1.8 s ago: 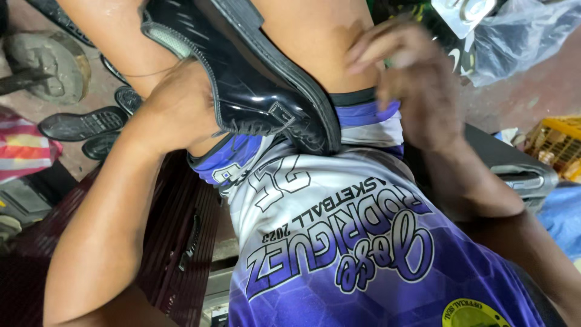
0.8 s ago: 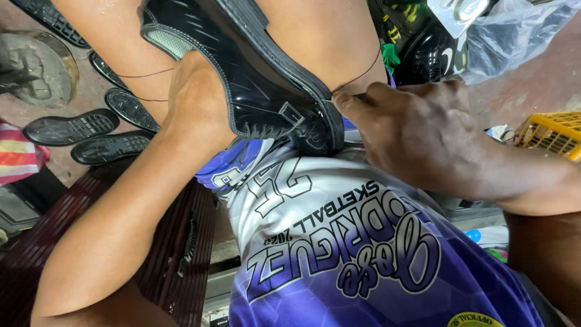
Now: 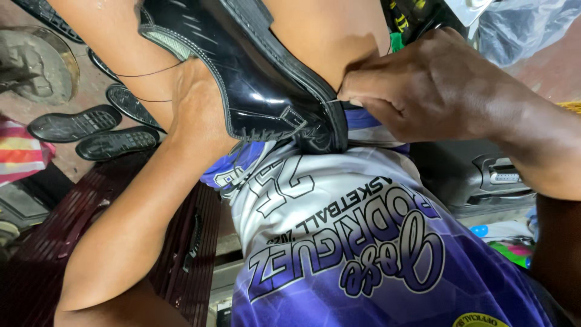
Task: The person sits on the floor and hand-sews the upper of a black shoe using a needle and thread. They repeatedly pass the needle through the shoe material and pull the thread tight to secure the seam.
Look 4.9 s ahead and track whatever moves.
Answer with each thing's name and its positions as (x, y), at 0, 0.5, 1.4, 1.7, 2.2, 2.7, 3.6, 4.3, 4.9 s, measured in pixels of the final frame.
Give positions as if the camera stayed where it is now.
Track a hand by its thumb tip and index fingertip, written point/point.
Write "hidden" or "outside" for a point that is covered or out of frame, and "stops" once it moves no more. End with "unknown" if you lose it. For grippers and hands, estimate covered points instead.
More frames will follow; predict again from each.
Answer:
black leather shoe: (257, 76) (251, 64) (258, 51) (259, 50) (249, 24) (243, 22) (249, 7) (250, 45) (249, 42)
sewing awl needle: (340, 101) (330, 91) (338, 87) (324, 83) (344, 67) (366, 48) (357, 55) (354, 61) (344, 60)
black thread: (150, 73) (150, 73) (150, 73) (150, 73) (150, 73) (125, 36) (117, 32) (124, 49) (129, 42)
left hand: (264, 96)/(249, 79) (265, 93)/(245, 77) (270, 88)/(263, 60) (277, 92)/(270, 67) (284, 60)/(278, 32) outside (220, 24)/(233, 19) (279, 81)/(275, 61) (301, 75)/(309, 46)
right hand: (370, 96)/(357, 92) (368, 87)/(351, 76) (364, 87)/(363, 75) (352, 91)/(352, 72) (337, 72)/(330, 57) (372, 75)/(393, 43) (363, 64)/(382, 47) (359, 71)/(371, 52) (369, 62)/(367, 41)

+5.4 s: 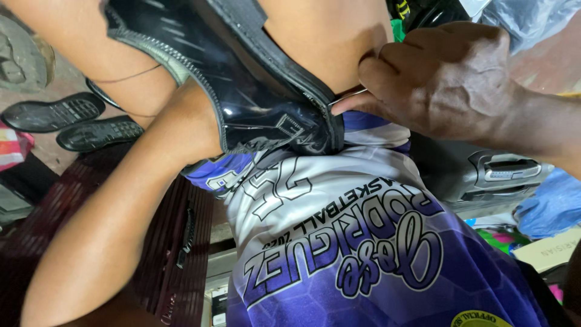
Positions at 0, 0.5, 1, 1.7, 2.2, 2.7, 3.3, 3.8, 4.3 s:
black leather shoe: (243, 80) (238, 66) (220, 55) (210, 68) (204, 52) (188, 41) (210, 43) (209, 63) (191, 50)
sewing awl needle: (352, 94) hidden hidden (441, 92) (391, 105) (411, 92) (441, 73) (349, 98) (347, 85)
black thread: (132, 77) (366, 84) (371, 78) (328, 86) (345, 139) (349, 60) (364, 51) (114, 43) (91, 33)
left hand: (277, 126)/(282, 97) (173, 92)/(179, 82) (349, 100)/(352, 84) (328, 122)/(351, 34) (350, 154)/(362, 14) (359, 152)/outside (140, 109)/(110, 66) (90, 129)/(86, 125) (61, 122)/(95, 115)
right hand: (343, 109)/(393, 77) (399, 103)/(468, 68) (385, 118)/(446, 79) (390, 117)/(395, 99) (345, 121)/(356, 110) (509, 21)/(489, 23) (413, 104)/(409, 33) (307, 136)/(318, 68) (304, 124)/(311, 55)

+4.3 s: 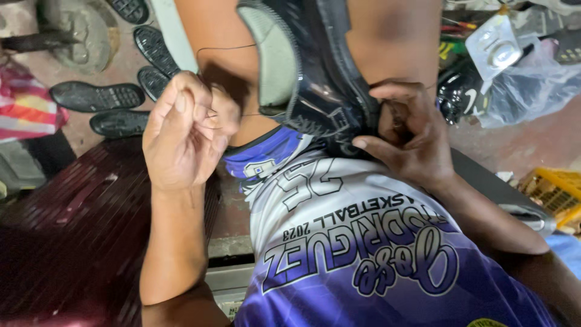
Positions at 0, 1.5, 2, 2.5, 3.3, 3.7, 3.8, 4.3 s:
black leather shoe: (313, 73) (330, 74) (333, 68) (333, 53) (333, 80) (347, 99) (347, 99) (339, 76)
sewing awl needle: (397, 118) (395, 122) (456, 95) (407, 84) (441, 77) (454, 122) (444, 111) (457, 74)
black thread: (222, 48) (249, 56) (284, 43) (254, 46) (271, 74) (277, 96) (273, 93) (234, 62)
left hand: (229, 98)/(239, 100) (305, 98)/(306, 94) (318, 107)/(327, 89) (320, 106)/(300, 107) (318, 103)/(311, 95) (331, 96)/(310, 98) (333, 99)/(317, 100) (316, 84)/(306, 77)
right hand: (356, 141)/(376, 93) (379, 149)/(398, 113) (444, 95)/(433, 110) (382, 78)/(405, 103) (423, 80)/(420, 101) (473, 89)/(454, 108) (456, 79)/(444, 112) (477, 97)/(468, 91)

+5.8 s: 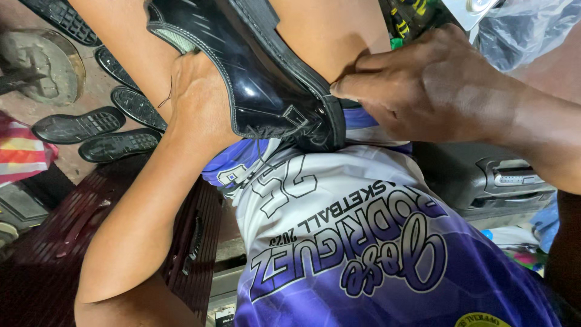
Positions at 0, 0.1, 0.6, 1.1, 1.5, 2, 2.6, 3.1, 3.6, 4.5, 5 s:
black leather shoe: (257, 73) (257, 72) (253, 71) (253, 65) (258, 68) (257, 69) (263, 71) (258, 65) (261, 68) (264, 82) (269, 78)
black thread: (166, 98) (166, 98) (166, 98) (166, 98) (166, 98) (166, 98) (160, 66) (141, 77) (167, 68) (167, 72) hidden
left hand: (273, 95)/(250, 71) (272, 95)/(250, 74) (268, 102)/(248, 82) (265, 96)/(254, 80) (276, 102)/(275, 72) (279, 102)/(278, 88) (57, 123)/(69, 126) (225, 96)/(225, 96) (263, 105)/(263, 85) (287, 107)/(281, 89) (295, 101)/(292, 86)
right hand: (368, 93)/(344, 88) (367, 93)/(345, 89) (353, 96)/(337, 87) (344, 100)/(333, 89) (360, 104)/(343, 90) (329, 130)/(334, 100) (333, 100)/(350, 91) (334, 101)/(350, 87) (336, 97)/(350, 87) (345, 98)/(347, 86) (358, 95)/(356, 83)

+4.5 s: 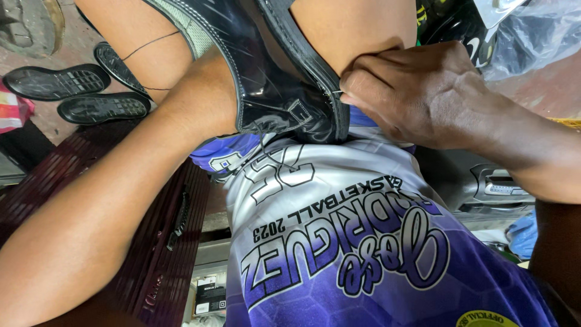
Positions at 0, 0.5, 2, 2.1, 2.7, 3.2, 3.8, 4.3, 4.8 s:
black leather shoe: (263, 65) (269, 63) (243, 30) (245, 20) (260, 33) (244, 28) (260, 30) (261, 29) (253, 30)
sewing awl needle: (340, 93) (342, 97) (376, 112) (373, 121) (372, 99) (396, 96) (432, 89) (380, 90) (371, 89)
black thread: (150, 44) hidden (385, 88) (377, 92) (386, 144) (382, 22) outside (393, 6) (134, 14)
left hand: (287, 97)/(282, 75) (297, 93)/(295, 73) (360, 96)/(370, 78) (355, 94)/(365, 78) (380, 147)/outside (384, 142)/outside (226, 79)/(223, 63) (195, 39)/(197, 50) (66, 61)/(20, 59)
right hand: (353, 99)/(357, 86) (368, 97)/(368, 83) (372, 135)/(403, 98) (373, 149)/(400, 113) (366, 113)/(377, 87) (482, 72)/(475, 45) (395, 120)/(399, 53) (325, 120)/(354, 54) (320, 119)/(344, 62)

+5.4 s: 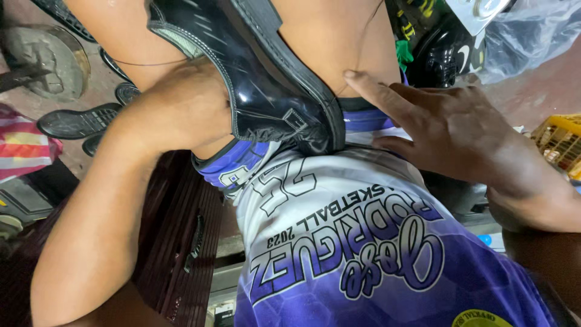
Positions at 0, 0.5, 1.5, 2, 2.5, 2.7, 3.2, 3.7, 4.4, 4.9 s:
black leather shoe: (256, 77) (259, 76) (251, 51) (256, 76) (252, 70) (245, 65) (242, 64) (237, 55) (248, 71) (252, 68)
sewing awl needle: (352, 102) (353, 101) (324, 18) (364, 27) (339, 78) (331, 95) (308, 88) (306, 89) (303, 91) hidden
black thread: (150, 64) (152, 67) (121, 31) (328, 58) (127, 48) (123, 47) (115, 48) stops
left hand: (242, 107)/(250, 88) (262, 106)/(247, 101) (269, 108)/(267, 91) (275, 120)/(273, 83) (256, 93)/(253, 69) (235, 89)/(235, 73) (247, 86)/(226, 77) (247, 80)/(228, 70) (255, 100)/(241, 83) (252, 106)/(248, 83)
right hand: (367, 147)/(351, 72) (356, 114)/(370, 106) (288, 21)/(320, 51) (346, 45)/(356, 68) (408, 68)/(386, 51) (360, 104)/(335, 89) (348, 113)/(322, 78) (328, 100)/(319, 79) (338, 96)/(327, 88) (310, 99)/(301, 93)

